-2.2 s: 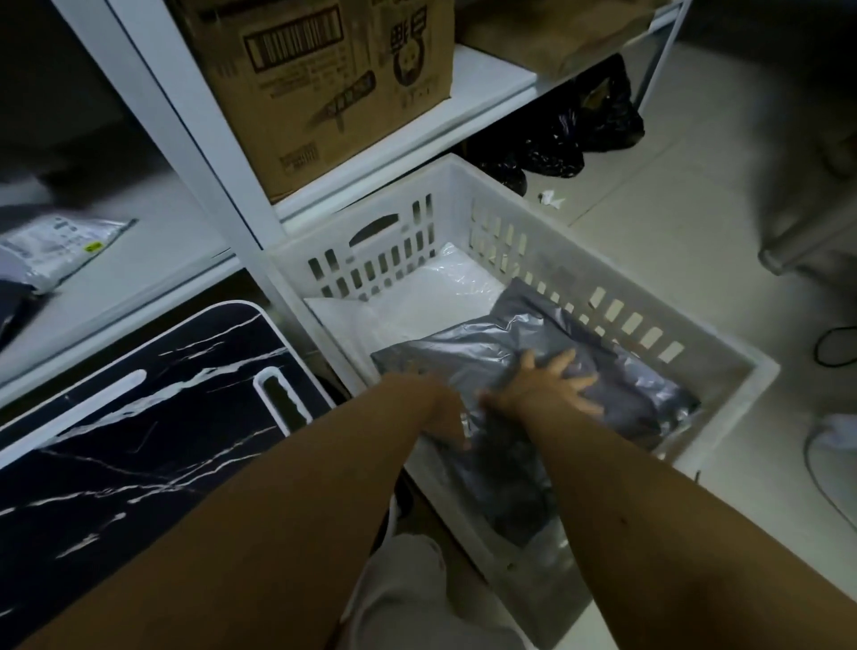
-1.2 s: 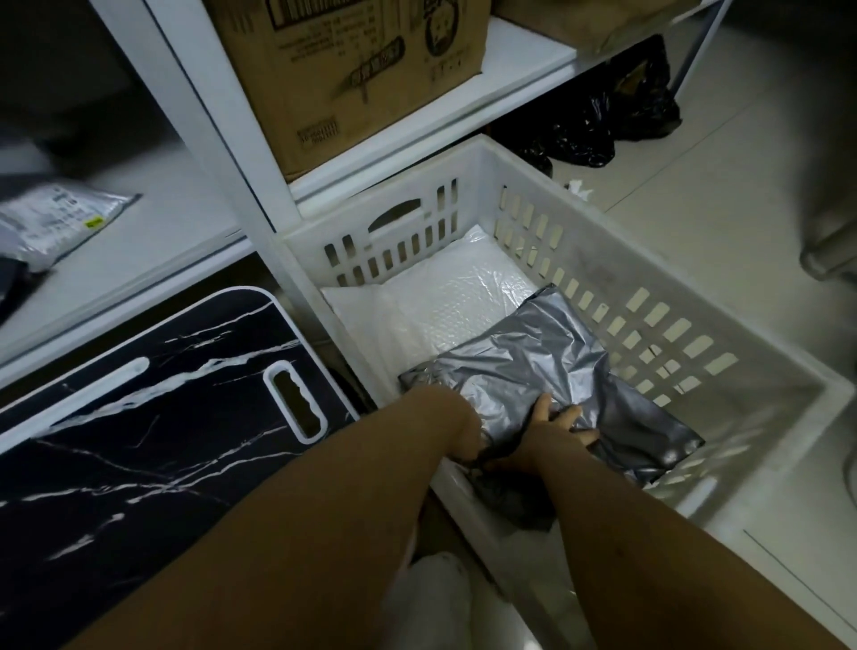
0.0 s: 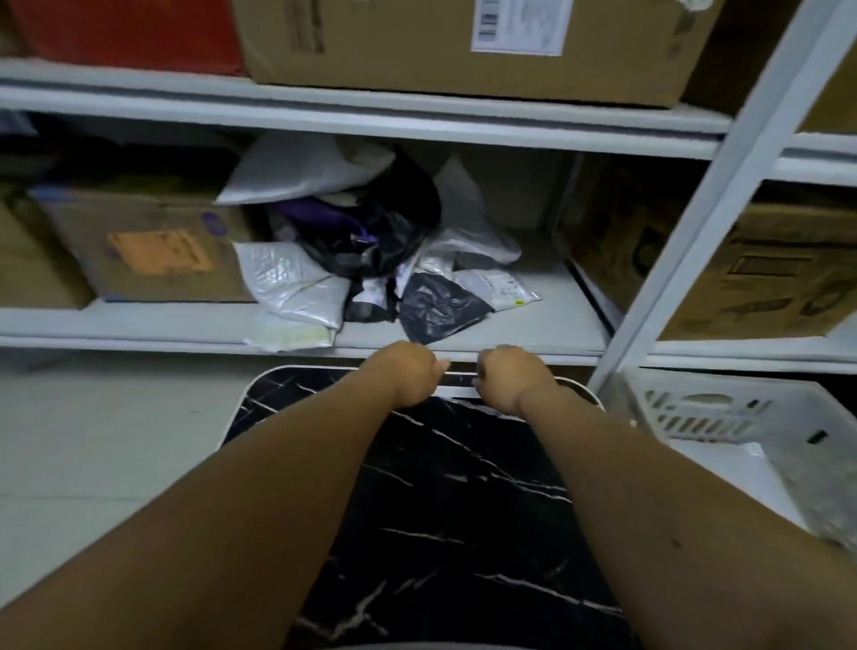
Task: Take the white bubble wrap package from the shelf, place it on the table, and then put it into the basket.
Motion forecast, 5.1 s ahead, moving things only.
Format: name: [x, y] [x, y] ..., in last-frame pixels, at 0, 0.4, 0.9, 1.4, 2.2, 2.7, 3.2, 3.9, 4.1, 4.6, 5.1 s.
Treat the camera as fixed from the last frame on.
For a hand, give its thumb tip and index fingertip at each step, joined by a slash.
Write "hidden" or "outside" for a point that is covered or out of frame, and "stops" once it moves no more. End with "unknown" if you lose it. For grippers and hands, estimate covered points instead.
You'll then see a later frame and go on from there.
white bubble wrap package: [301, 169] [301, 169] [296, 159] [298, 179] [384, 428] [388, 483] [398, 492] [386, 497] [388, 478] [386, 480] [378, 471]
black plastic package: [395, 208] [395, 208] [395, 208] [395, 208] [395, 208] [395, 208] [395, 208] [477, 341] [535, 342] [543, 373] [543, 373]
left hand: [448, 355]/[425, 370] [292, 280]/[287, 281] [275, 290]/[275, 285] [259, 292]/[257, 283] [318, 496]/[316, 491] [340, 541]/[340, 554] [337, 416]/[315, 402] [385, 408]/[358, 405] [377, 400]/[350, 398] [368, 399]/[351, 373] [376, 482]/[346, 436]
right hand: [475, 373]/[482, 365] [357, 253]/[341, 230] [292, 214]/[285, 197] [312, 257]/[305, 229] [424, 569]/[419, 518] [475, 507]/[508, 523] [485, 495]/[484, 477] [464, 388]/[477, 365] [513, 373]/[525, 353] [426, 390]/[437, 364] [395, 493]/[414, 442]

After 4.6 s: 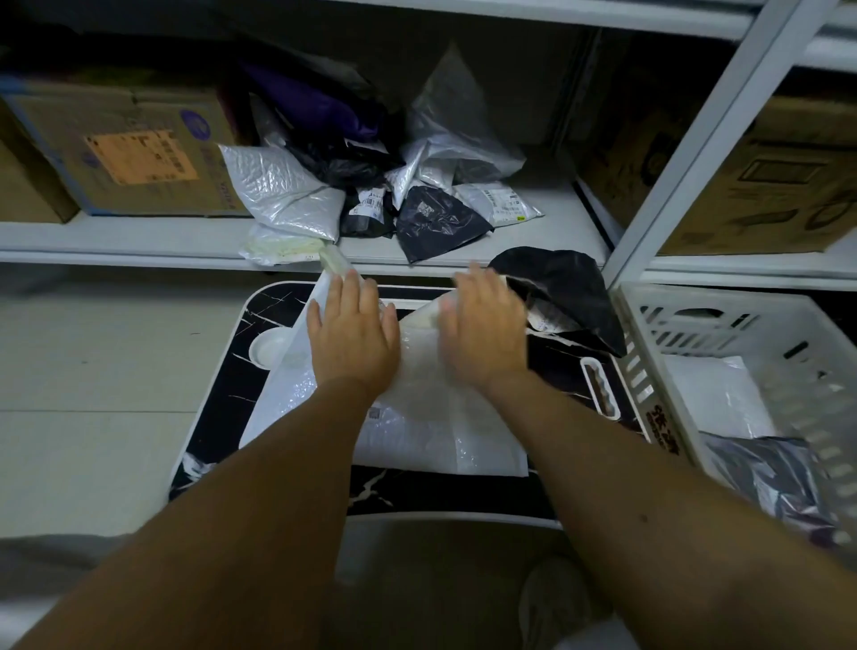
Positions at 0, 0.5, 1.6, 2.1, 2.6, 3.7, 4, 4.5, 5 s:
white bubble wrap package: [402, 386] [387, 375] [383, 365] [383, 384] [379, 390] [382, 394] [382, 409] [392, 441] [414, 477]
left hand: [387, 302]/[368, 280] [392, 386]/[363, 344] [392, 338]/[380, 307] [381, 387]/[342, 357] [362, 393]/[313, 373] [330, 369]/[287, 352] [304, 405]/[277, 387] [298, 450]/[264, 451] [303, 437]/[285, 431]
right hand: [445, 295]/[456, 273] [411, 397]/[428, 353] [401, 339]/[409, 313] [395, 384]/[429, 357] [406, 396]/[427, 385] [434, 364]/[458, 339] [484, 386]/[507, 372] [495, 430]/[513, 402] [527, 421]/[540, 395]

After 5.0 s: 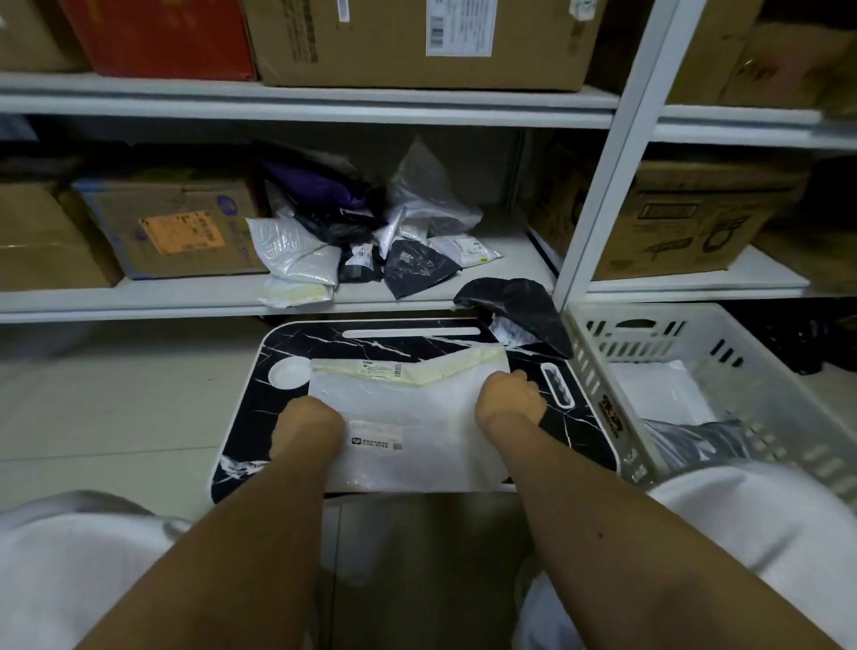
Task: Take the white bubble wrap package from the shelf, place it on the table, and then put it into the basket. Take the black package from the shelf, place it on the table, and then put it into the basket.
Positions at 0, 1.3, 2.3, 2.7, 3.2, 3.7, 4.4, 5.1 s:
white bubble wrap package: [408, 422] [674, 396] [657, 420] [667, 417] [691, 404] stops
black plastic package: [517, 311] [517, 311] [517, 311] [517, 311] [522, 307] [492, 300] [393, 372] [389, 386]
left hand: [322, 419]/[306, 419] [647, 378]/[641, 384] [616, 414]/[612, 397] [638, 391]/[631, 389] [546, 311]/[547, 286] [471, 315]/[476, 291] [362, 421]/[355, 412] [398, 384]/[375, 356]
right hand: [495, 398]/[504, 381] [752, 374]/[753, 372] [611, 412]/[645, 405] [622, 407]/[648, 402] [560, 311]/[576, 294] [542, 318]/[537, 307] [423, 432]/[427, 405] [408, 395]/[423, 366]

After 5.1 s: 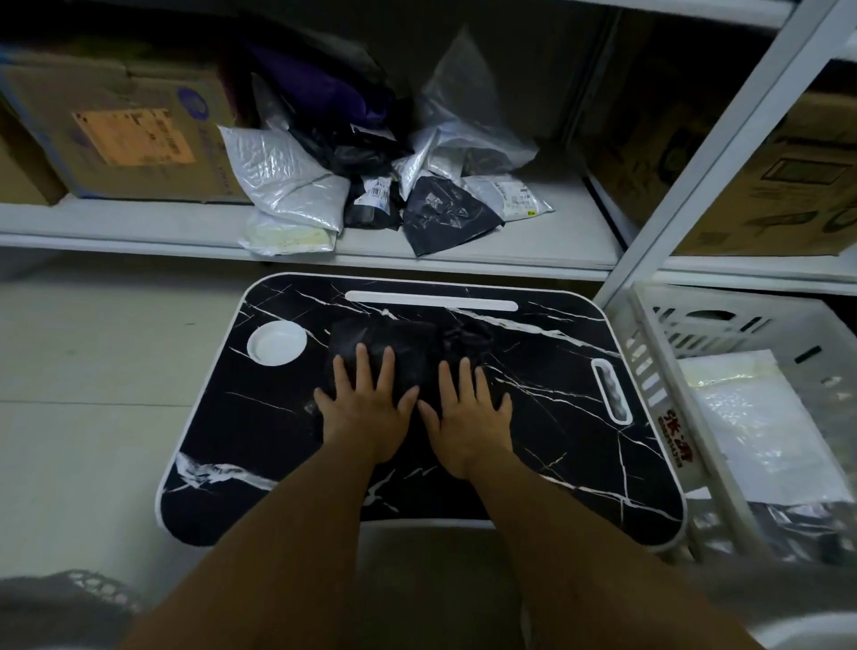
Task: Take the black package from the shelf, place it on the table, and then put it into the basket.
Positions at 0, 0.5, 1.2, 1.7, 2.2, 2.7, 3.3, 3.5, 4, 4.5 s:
black plastic package: [399, 375] [407, 376] [408, 376] [410, 373] [411, 369] [397, 392] [403, 400] [389, 383] [395, 381] [402, 372]
left hand: [411, 382]/[385, 342] [389, 360]/[381, 356] [394, 360]/[391, 338] [469, 424]/[427, 349] [421, 372]/[365, 338] [320, 352]/[319, 350] [317, 342]/[311, 368] [281, 352]/[274, 380] [291, 391]/[265, 393] [405, 389]/[365, 349]
right hand: [423, 398]/[444, 359] [430, 358]/[440, 351] [464, 334]/[470, 338] [495, 348]/[504, 350] [417, 328]/[415, 315] [407, 301]/[406, 318] [463, 298]/[466, 297] [440, 307]/[452, 296] [441, 364]/[454, 343] [409, 423]/[430, 385]

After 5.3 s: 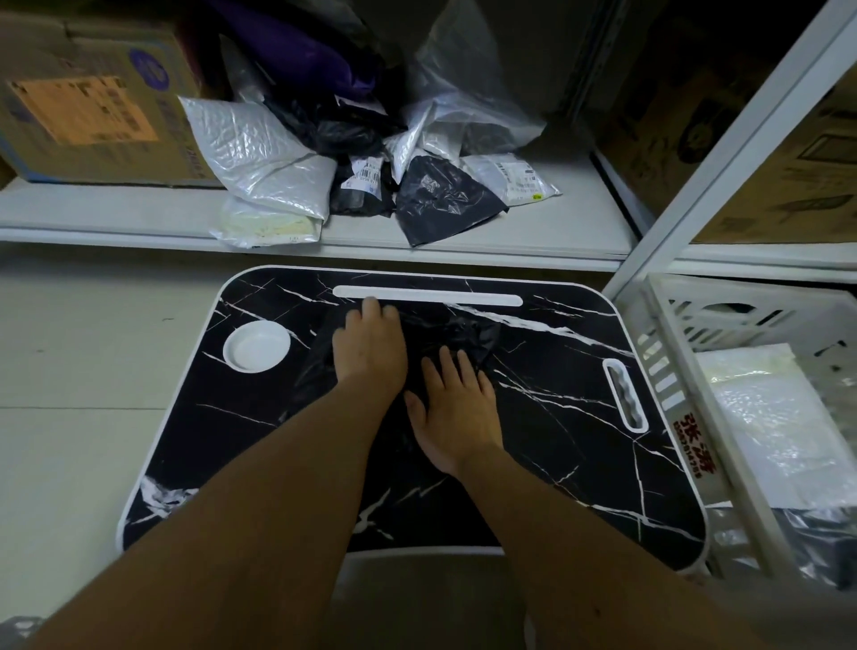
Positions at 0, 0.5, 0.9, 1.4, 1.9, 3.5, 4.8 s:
black plastic package: [402, 369] [411, 363] [410, 368] [404, 361] [402, 363] [530, 386] outside
left hand: [393, 332]/[387, 313] [416, 302]/[402, 313] [432, 346]/[434, 332] [425, 344]/[419, 310] [355, 320]/[326, 308] [404, 365]/[394, 361] [808, 556]/[772, 527]
right hand: [410, 387]/[426, 353] [410, 392]/[425, 355] [438, 359]/[457, 340] [426, 344]/[437, 315] [436, 334]/[464, 315] [612, 336]/[604, 336] [842, 556]/outside

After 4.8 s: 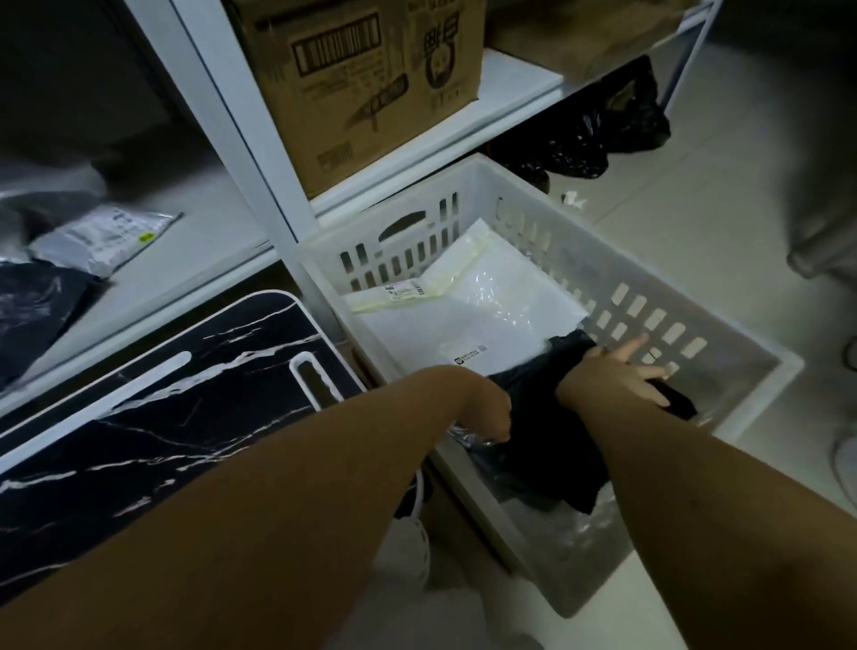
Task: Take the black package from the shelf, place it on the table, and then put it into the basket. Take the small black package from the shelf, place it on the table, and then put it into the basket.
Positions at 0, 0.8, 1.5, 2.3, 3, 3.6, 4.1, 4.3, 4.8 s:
black plastic package: [562, 422] [573, 410] [505, 427] stops
small black package: [37, 311] [37, 311] [37, 311] [37, 311] [38, 318] [80, 477] [69, 546] [83, 531] [94, 527]
left hand: [502, 430]/[489, 413] [504, 424]/[501, 376] [478, 363]/[467, 342] outside outside outside/[13, 582] outside [51, 620]/outside outside
right hand: [558, 389]/[603, 336] [490, 450]/[537, 411] [497, 334]/[512, 338] [65, 424]/[104, 400] [36, 424]/[13, 389] [63, 642]/[74, 594] outside [13, 629]/[30, 545] [55, 569]/[81, 542]

